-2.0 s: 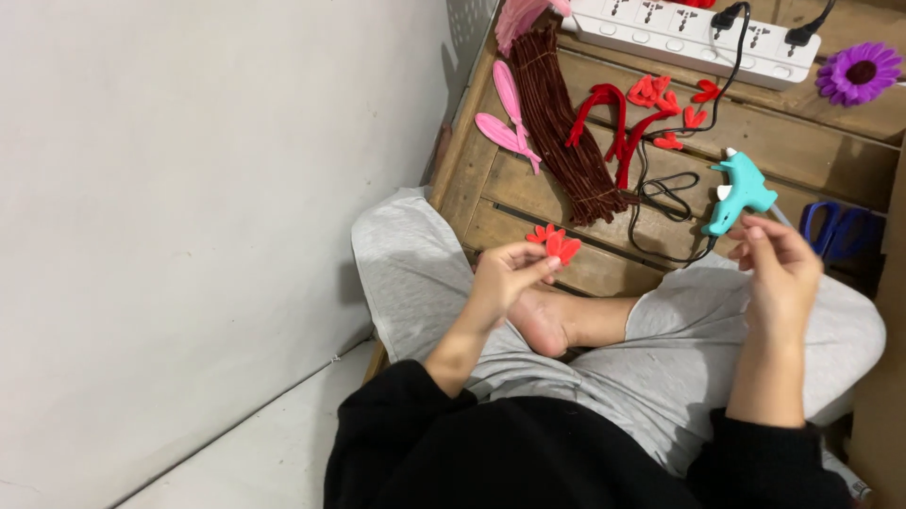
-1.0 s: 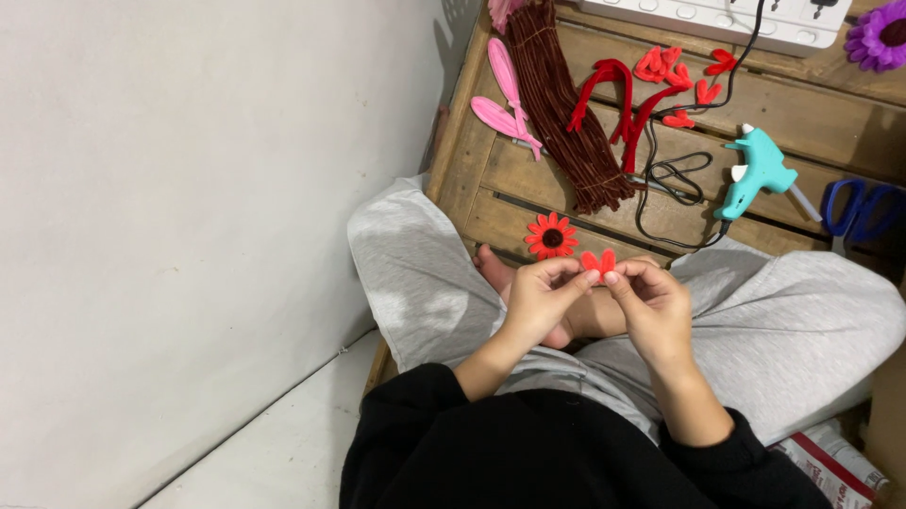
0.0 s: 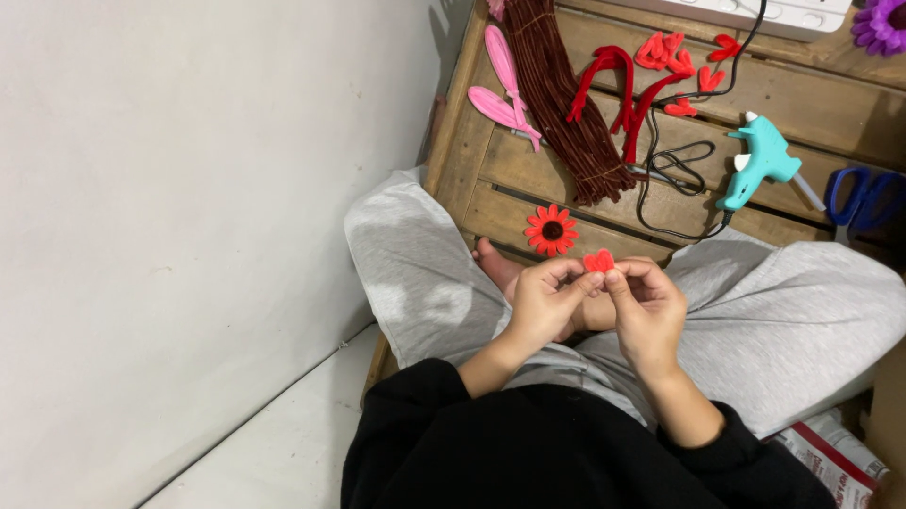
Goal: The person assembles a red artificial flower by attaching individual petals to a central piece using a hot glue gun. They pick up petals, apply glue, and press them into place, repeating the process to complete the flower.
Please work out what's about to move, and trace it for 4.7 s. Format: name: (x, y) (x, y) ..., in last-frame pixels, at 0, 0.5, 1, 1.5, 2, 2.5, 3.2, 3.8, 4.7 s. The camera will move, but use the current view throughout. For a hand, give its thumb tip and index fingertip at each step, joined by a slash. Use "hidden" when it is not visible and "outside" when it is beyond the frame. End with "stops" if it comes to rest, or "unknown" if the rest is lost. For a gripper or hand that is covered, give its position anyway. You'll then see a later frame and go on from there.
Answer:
red pipe-cleaner flower with dark center: (552, 230) (552, 230) (552, 230) (552, 230) (552, 230) (555, 234) (536, 238) stops
red heart-shaped petal piece: (599, 262) (599, 254) (602, 267) (573, 248) (494, 210) (483, 215) stops
teal hot glue gun: (763, 157) (763, 157) (763, 157) (763, 157) (758, 148) (786, 129) (751, 163) (677, 226) (597, 247)
left hand: (604, 272)/(597, 280) (603, 259)/(600, 265) (581, 254)/(592, 254) (582, 246)/(575, 244) (496, 214)/(497, 210) (577, 273)/(558, 218) (513, 223)/(512, 213) (521, 217)/(519, 215) (520, 217)/(522, 210)
right hand: (606, 266)/(609, 268) (627, 261)/(620, 257) (609, 273)/(613, 272) (646, 237)/(660, 227) (725, 158)/(738, 173) (726, 151)/(748, 154) (732, 181)/(711, 163) (652, 262)/(629, 236) (567, 269)/(577, 260)

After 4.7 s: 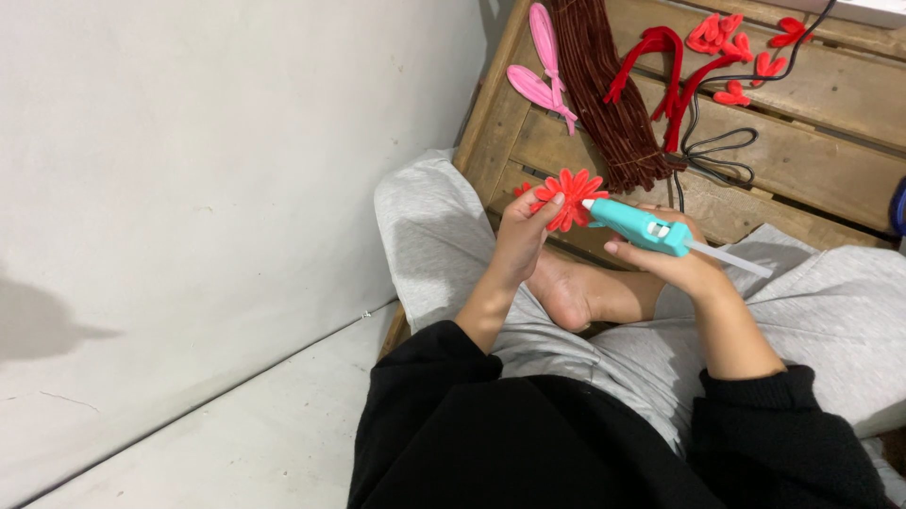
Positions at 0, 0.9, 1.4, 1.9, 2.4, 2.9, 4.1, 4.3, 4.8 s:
red pipe-cleaner flower with dark center: (572, 199) (565, 201) (565, 202) (564, 203) (562, 203) (529, 191) (426, 159) (433, 157) (443, 160)
red heart-shaped petal piece: (521, 191) (521, 191) (521, 191) (521, 191) (521, 191) hidden hidden hidden (551, 202)
teal hot glue gun: (640, 228) (636, 224) (636, 225) (635, 225) (630, 225) (743, 177) (737, 146) stops
left hand: (561, 195)/(564, 189) (565, 195)/(566, 190) (565, 197)/(567, 194) (565, 195)/(566, 192) (567, 193)/(569, 193) (527, 183)/(537, 177) (476, 167)/(481, 167) (484, 167)/(488, 166) (493, 168)/(497, 169)
right hand: (605, 252)/(617, 244) (604, 253)/(628, 249) (600, 251)/(624, 245) (597, 247)/(623, 249) (604, 246)/(629, 245) (705, 183)/(715, 167) (527, 201)/(522, 190) (545, 210)/(541, 190) (565, 212)/(568, 204)

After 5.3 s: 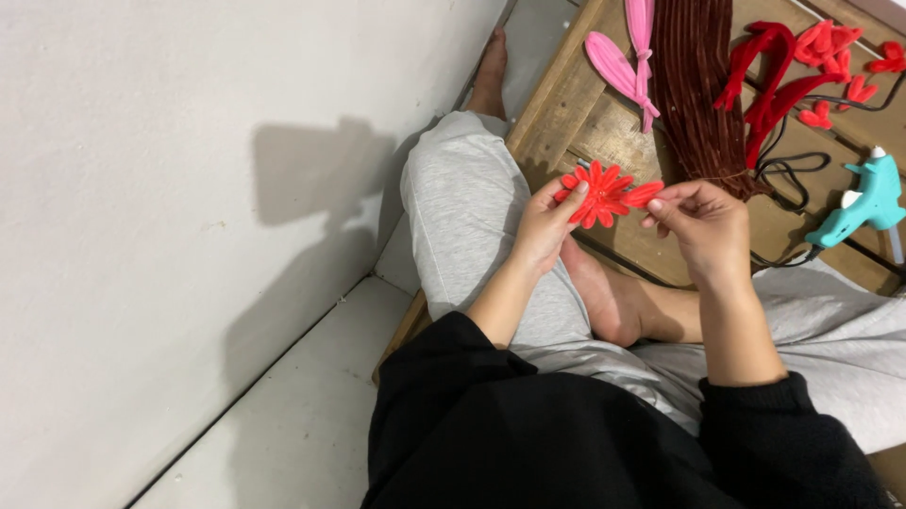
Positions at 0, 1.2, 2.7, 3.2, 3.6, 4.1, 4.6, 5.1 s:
red pipe-cleaner flower with dark center: (596, 194) (598, 194) (606, 198) (607, 197) (612, 201) (616, 209) (618, 215) (618, 218)
red heart-shaped petal piece: (641, 195) (622, 187) (625, 184) hidden hidden hidden hidden hidden
left hand: (583, 186)/(586, 182) (593, 181)/(593, 179) (602, 187)/(602, 182) (595, 188)/(601, 184) (607, 190)/(606, 185) (613, 196)/(613, 191) (613, 205)/(619, 199) (614, 208)/(621, 201)
right hand: (649, 201)/(659, 199) (627, 194)/(644, 185) (627, 192)/(646, 178) (647, 194)/(661, 168) (615, 206)/(638, 171) (618, 217)/(646, 162) (627, 221)/(648, 167) (626, 224)/(645, 168)

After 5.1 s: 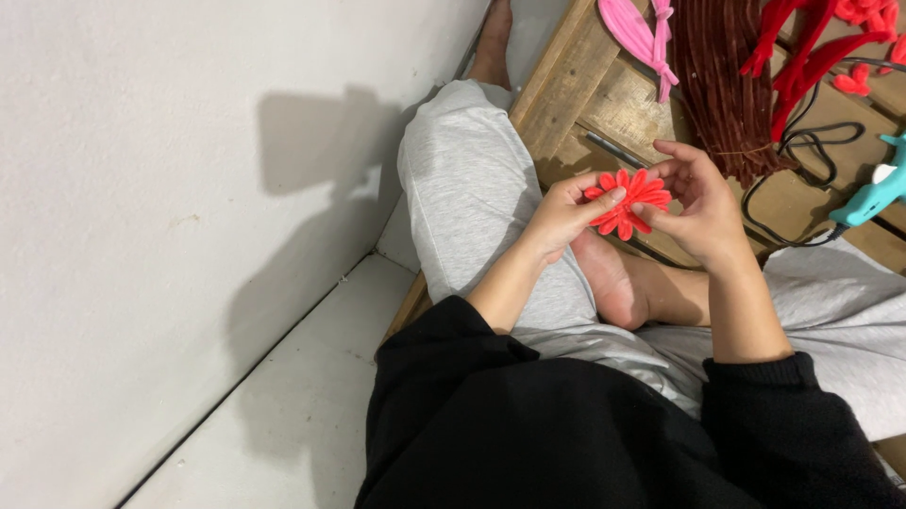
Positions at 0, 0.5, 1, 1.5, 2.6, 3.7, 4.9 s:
red pipe-cleaner flower with dark center: (627, 202) (627, 203) (628, 204) (631, 199) (636, 211) (635, 220) (761, 431)
left hand: (623, 191)/(630, 183) (624, 193)/(633, 183) (624, 194)/(631, 184) (621, 191)/(627, 179) (632, 206)/(638, 200) (641, 239)/(637, 216) (729, 455)/(762, 464)
right hand: (635, 209)/(658, 147) (634, 208)/(659, 146) (634, 209)/(660, 146) (710, 171)/(705, 144) (640, 220)/(657, 158) (633, 238)/(658, 164) outside/(864, 462)

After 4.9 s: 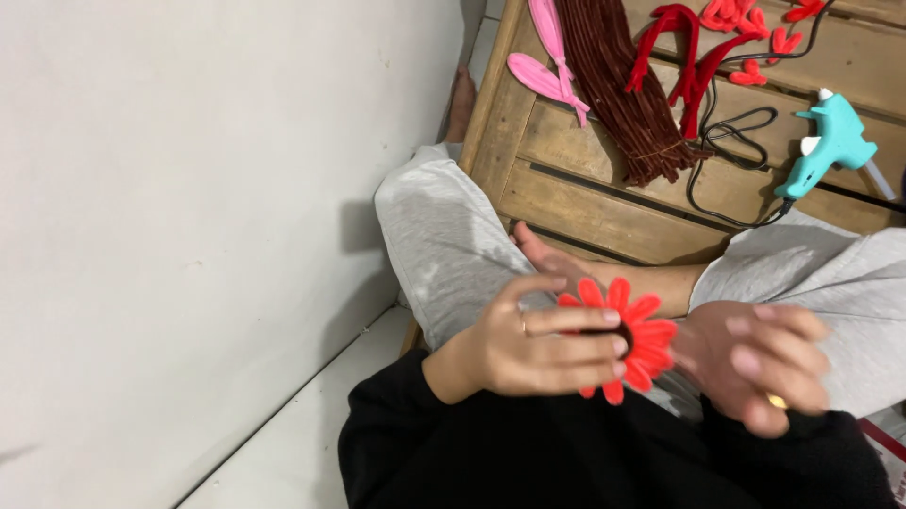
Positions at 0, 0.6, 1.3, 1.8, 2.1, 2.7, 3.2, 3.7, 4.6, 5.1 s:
red pipe-cleaner flower with dark center: (617, 339) (632, 302) (622, 291) (620, 299) (615, 300) (562, 240) (631, 275) stops
left hand: (593, 363)/(625, 368) (626, 318)/(623, 283) (615, 288)/(604, 280) (621, 300)/(611, 288) (609, 306)/(598, 297) (550, 241)/(544, 230) (625, 275)/(615, 254) (624, 270)/(617, 253) (628, 273)/(623, 258) (628, 283)/(619, 249)
right hand: (784, 419)/(751, 369) (638, 314)/(690, 239) (628, 301)/(667, 230) (623, 305)/(660, 232) (616, 307)/(651, 234) (858, 238)/(854, 264) (640, 287)/(660, 232) (643, 288)/(656, 234) (640, 284)/(652, 226) (642, 281)/(655, 224)

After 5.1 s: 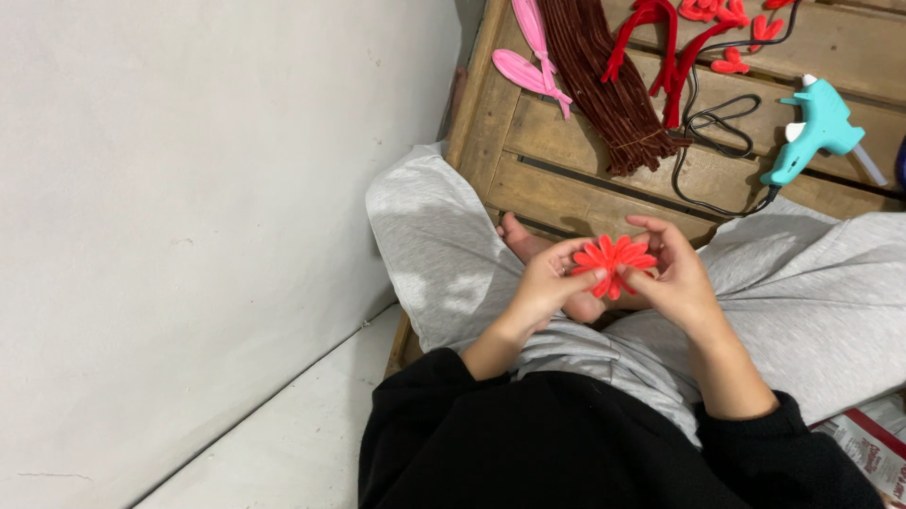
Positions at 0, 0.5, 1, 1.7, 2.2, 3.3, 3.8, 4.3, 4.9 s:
red pipe-cleaner flower with dark center: (612, 264) (603, 233) (599, 255) (592, 257) (583, 256) (579, 224) stops
teal hot glue gun: (820, 126) (820, 126) (820, 126) (820, 126) (820, 126) (825, 112) (701, 220) (662, 248) (653, 242)
left hand: (606, 274)/(599, 241) (588, 243)/(580, 226) (604, 272)/(583, 221) (576, 274)/(597, 261) (570, 274)/(588, 261) (574, 221)/(574, 207) (569, 218)/(567, 208) stops
right hand: (620, 272)/(632, 216) (695, 235)/(638, 206) (588, 275)/(590, 256) (646, 289)/(647, 247) (844, 245)/(818, 242) (776, 148)/(797, 100) (671, 254)/(655, 207) (627, 278)/(657, 269) (623, 265)/(645, 259)

